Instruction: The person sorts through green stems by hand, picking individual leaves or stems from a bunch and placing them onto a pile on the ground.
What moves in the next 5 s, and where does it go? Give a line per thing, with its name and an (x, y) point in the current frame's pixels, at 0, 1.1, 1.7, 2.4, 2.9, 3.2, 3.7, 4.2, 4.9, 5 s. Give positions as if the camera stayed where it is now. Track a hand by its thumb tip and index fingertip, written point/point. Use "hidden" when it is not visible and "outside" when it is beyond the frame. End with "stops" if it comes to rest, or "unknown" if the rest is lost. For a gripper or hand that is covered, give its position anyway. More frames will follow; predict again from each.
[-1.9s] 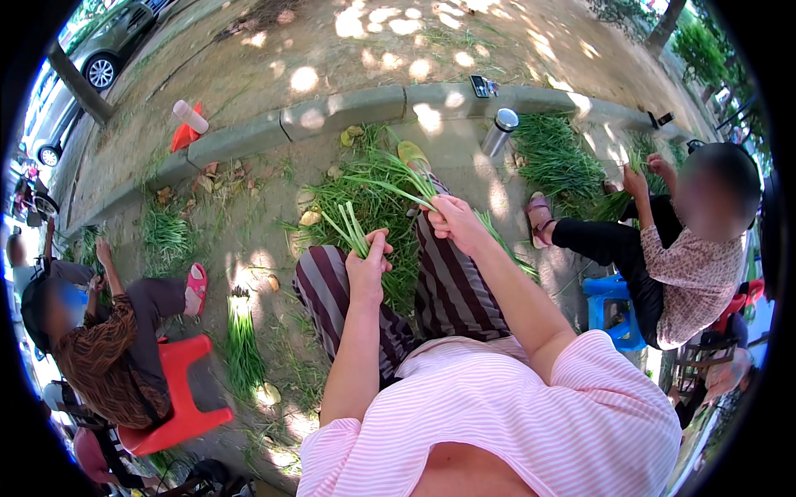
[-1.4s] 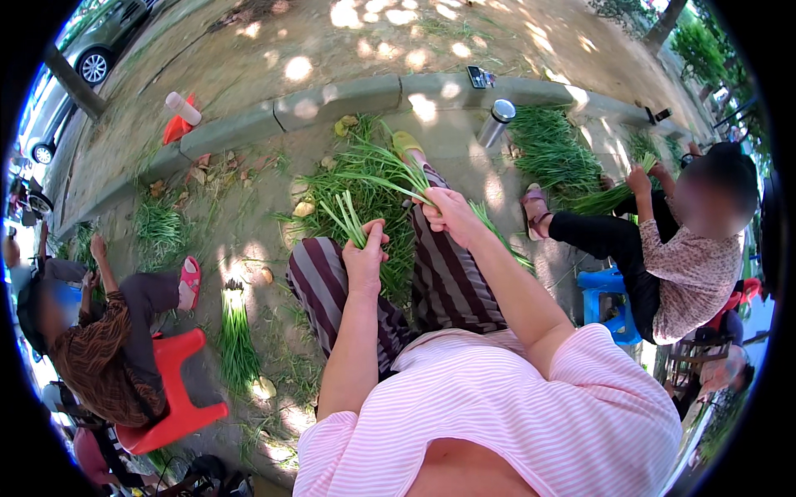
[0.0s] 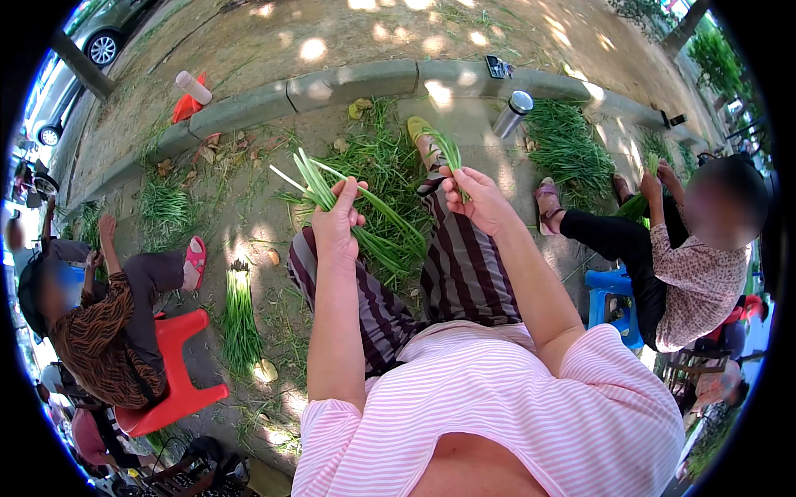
bunch of trimmed chives with pale ends: (341, 211) (280, 282) (268, 271) (281, 251) (293, 252) (293, 254) (296, 254) (292, 260) stops
small bunch of untrimmed green chives: (449, 155) (421, 157) (375, 183) (341, 208) (337, 217) (336, 223) (355, 218) (372, 200) (428, 164) (429, 164)
left hand: (350, 181)/(351, 181) (217, 269)/(222, 261) (211, 234)/(217, 221) (249, 207)/(257, 199) (250, 206)/(259, 199) (250, 208)/(257, 200) (252, 207)/(259, 201) (247, 214)/(253, 209) (225, 254)/(229, 247) (225, 255)/(229, 249)
right hand: (457, 169)/(444, 172) (440, 181)/(427, 187) (393, 206)/(386, 218) (359, 240)/(364, 243) (360, 259)/(350, 251) (359, 259)/(357, 256) (381, 243)/(384, 250) (381, 234)/(391, 236) (423, 190)/(423, 194) (425, 190)/(423, 193)

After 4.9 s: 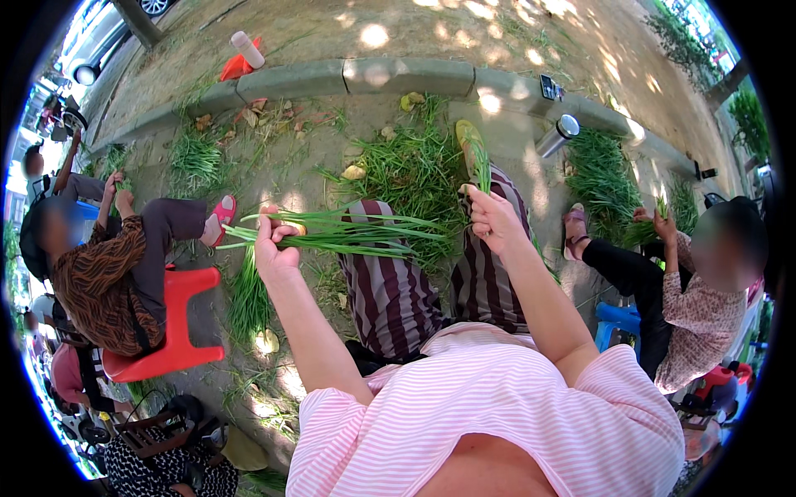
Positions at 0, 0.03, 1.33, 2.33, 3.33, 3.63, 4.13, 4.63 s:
bunch of trimmed chives with pale ends: (323, 232) (323, 233) (410, 236) (387, 203) (380, 204) (383, 203) (379, 205) (368, 204)
small bunch of untrimmed green chives: (481, 165) (482, 165) (467, 187) (412, 163) (398, 173) (413, 175) (423, 175) (447, 171)
left hand: (260, 213)/(264, 207) (259, 215)/(264, 209) (434, 224)/(429, 234) (419, 196)/(410, 195) (409, 195)/(406, 190) (413, 197)/(411, 193) (408, 194)/(407, 188) (390, 200)/(386, 188)
right hand: (472, 189)/(470, 193) (474, 189)/(470, 192) (474, 191)/(455, 196) (429, 218)/(418, 221) (439, 205)/(422, 208) (431, 213)/(426, 214) (438, 211)/(431, 213) (462, 202)/(456, 205)

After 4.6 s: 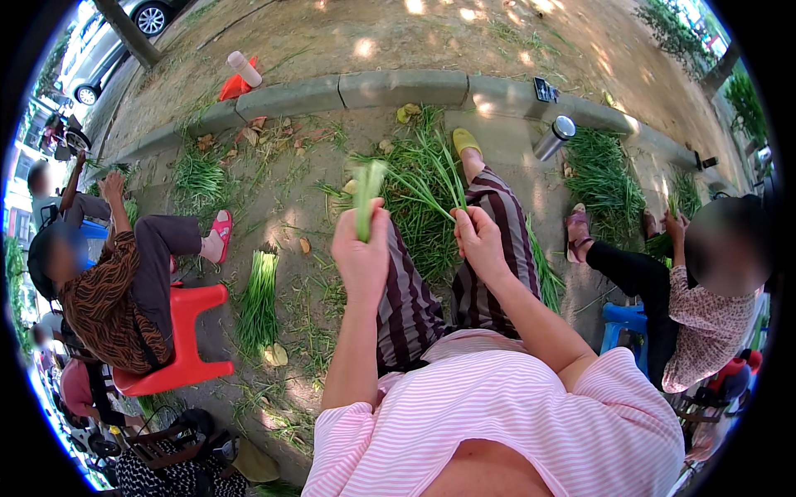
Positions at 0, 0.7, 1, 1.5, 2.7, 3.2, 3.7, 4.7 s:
bunch of trimmed chives with pale ends: (364, 221) (402, 228) (362, 202) (385, 193) (389, 193) (364, 188) (399, 192) (401, 207)
small bunch of untrimmed green chives: (442, 184) (450, 181) (453, 171) (434, 193) (432, 186) (457, 156) (442, 177) (430, 186)
left hand: (385, 216)/(380, 205) (399, 223)/(408, 204) (377, 191)/(379, 186) (414, 185)/(408, 185) (403, 189)/(397, 192) (383, 175)/(381, 183) (427, 189)/(421, 175) (423, 187)/(415, 188)
right hand: (458, 214)/(452, 217) (468, 209)/(459, 217) (484, 200)/(471, 208) (458, 217)/(448, 228) (450, 211)/(442, 223) (484, 187)/(471, 194) (463, 190)/(450, 199) (447, 199)/(436, 211)

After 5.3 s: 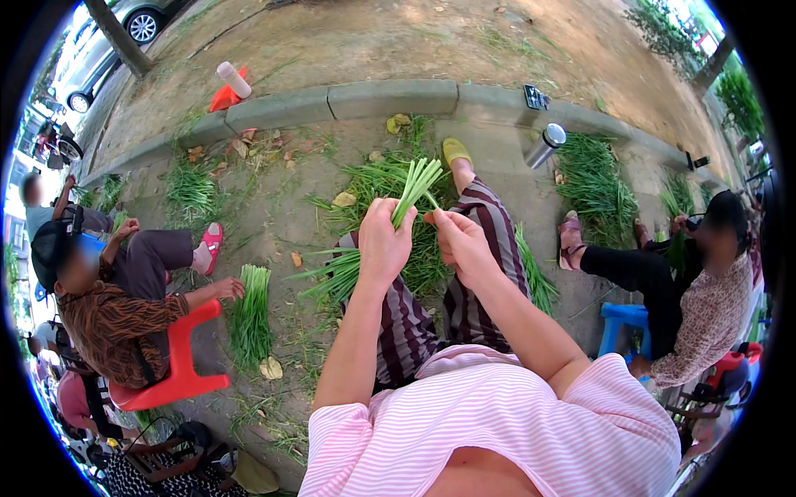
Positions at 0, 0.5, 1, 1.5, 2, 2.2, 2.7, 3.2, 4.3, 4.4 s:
bunch of trimmed chives with pale ends: (393, 221) (398, 227) (390, 224) (376, 216) (397, 220) (401, 222) (368, 200) (369, 200) (352, 203) (339, 203)
small bunch of untrimmed green chives: (429, 198) (439, 198) (432, 175) (431, 187) (407, 174) (399, 171) (497, 132) (427, 188) (437, 154) (442, 159)
left hand: (413, 209)/(404, 209) (415, 217)/(407, 215) (407, 214)/(397, 212) (389, 206)/(381, 208) (415, 223)/(412, 211) (416, 229)/(414, 216) (396, 197)/(395, 192) (398, 195)/(396, 188) (373, 186)/(377, 186) (355, 184)/(361, 184)
right hand: (441, 211)/(427, 221) (444, 205)/(431, 213) (441, 201)/(429, 206) (438, 202)/(425, 207) (429, 210)/(424, 216) (430, 213)/(428, 216) (496, 163)/(485, 156) (421, 201)/(419, 204) (439, 188)/(437, 193) (445, 187)/(442, 194)

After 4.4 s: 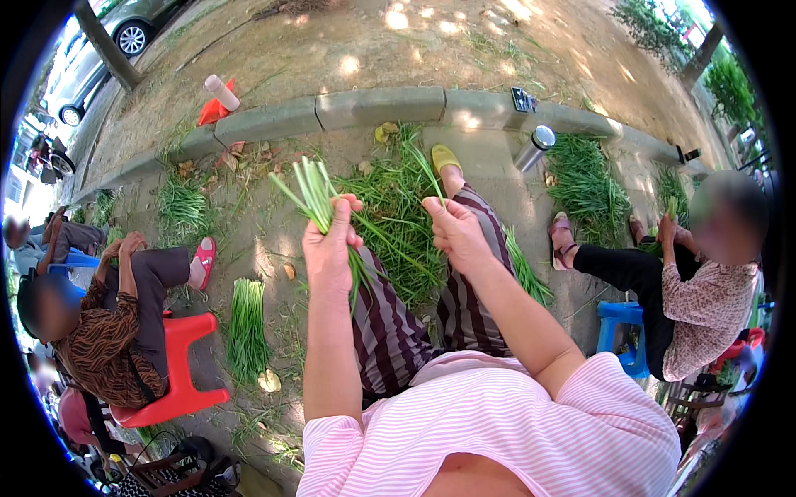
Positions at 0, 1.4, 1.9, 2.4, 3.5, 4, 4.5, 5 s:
bunch of trimmed chives with pale ends: (327, 221) (395, 218) (214, 199) (333, 210) (355, 206) (388, 228) (405, 265) (379, 285)
single green chive stem: hidden hidden (400, 216) (406, 225) (370, 179) hidden hidden hidden
left hand: (342, 202)/(349, 201) (404, 218)/(400, 211) (196, 174)/(205, 165) (336, 195)/(352, 195) (368, 185)/(365, 183) (408, 216)/(415, 212) (435, 260)/(442, 267) (384, 255)/(407, 254)
right hand: (432, 199)/(429, 206) (441, 184)/(433, 190) (414, 226)/(417, 224) (419, 227)/(421, 226) (386, 194)/(389, 191) (420, 199)/(421, 187) (429, 234)/(419, 228) (467, 172)/(455, 173)

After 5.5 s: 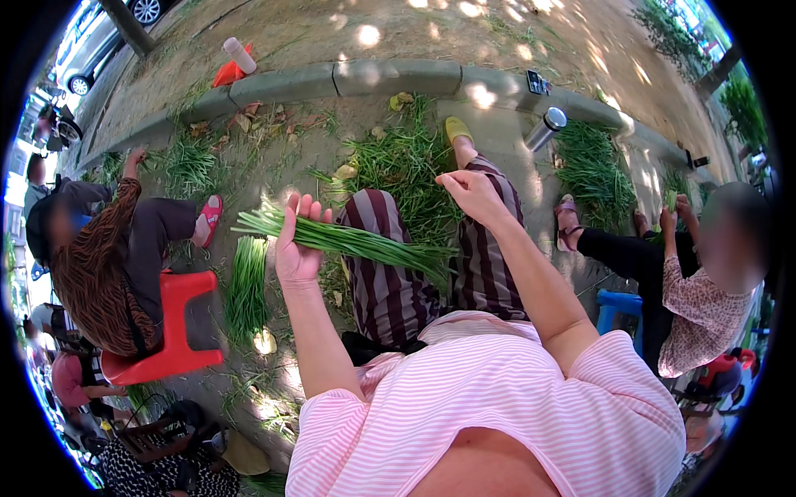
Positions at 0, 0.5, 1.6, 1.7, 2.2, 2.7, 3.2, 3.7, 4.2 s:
bunch of trimmed chives with pale ends: (336, 239) (328, 248) (326, 244) (325, 244) (323, 238) (318, 239) (394, 212) (418, 213) (436, 218)
left hand: (285, 211)/(294, 197) (259, 232)/(263, 221) (239, 234)/(255, 219) (242, 232)/(254, 217) (245, 228)/(250, 218) (247, 226)/(251, 216) (400, 184)/(417, 171) (438, 199)/(451, 190) (459, 219)/(467, 220)
right hand: (445, 181)/(442, 180) (450, 184)/(443, 188) (458, 203)/(452, 209) (456, 203)/(449, 210) (454, 206)/(449, 207) (440, 239)/(440, 238) (435, 149)/(420, 151) (423, 156)/(419, 166) (447, 109)/(418, 100)

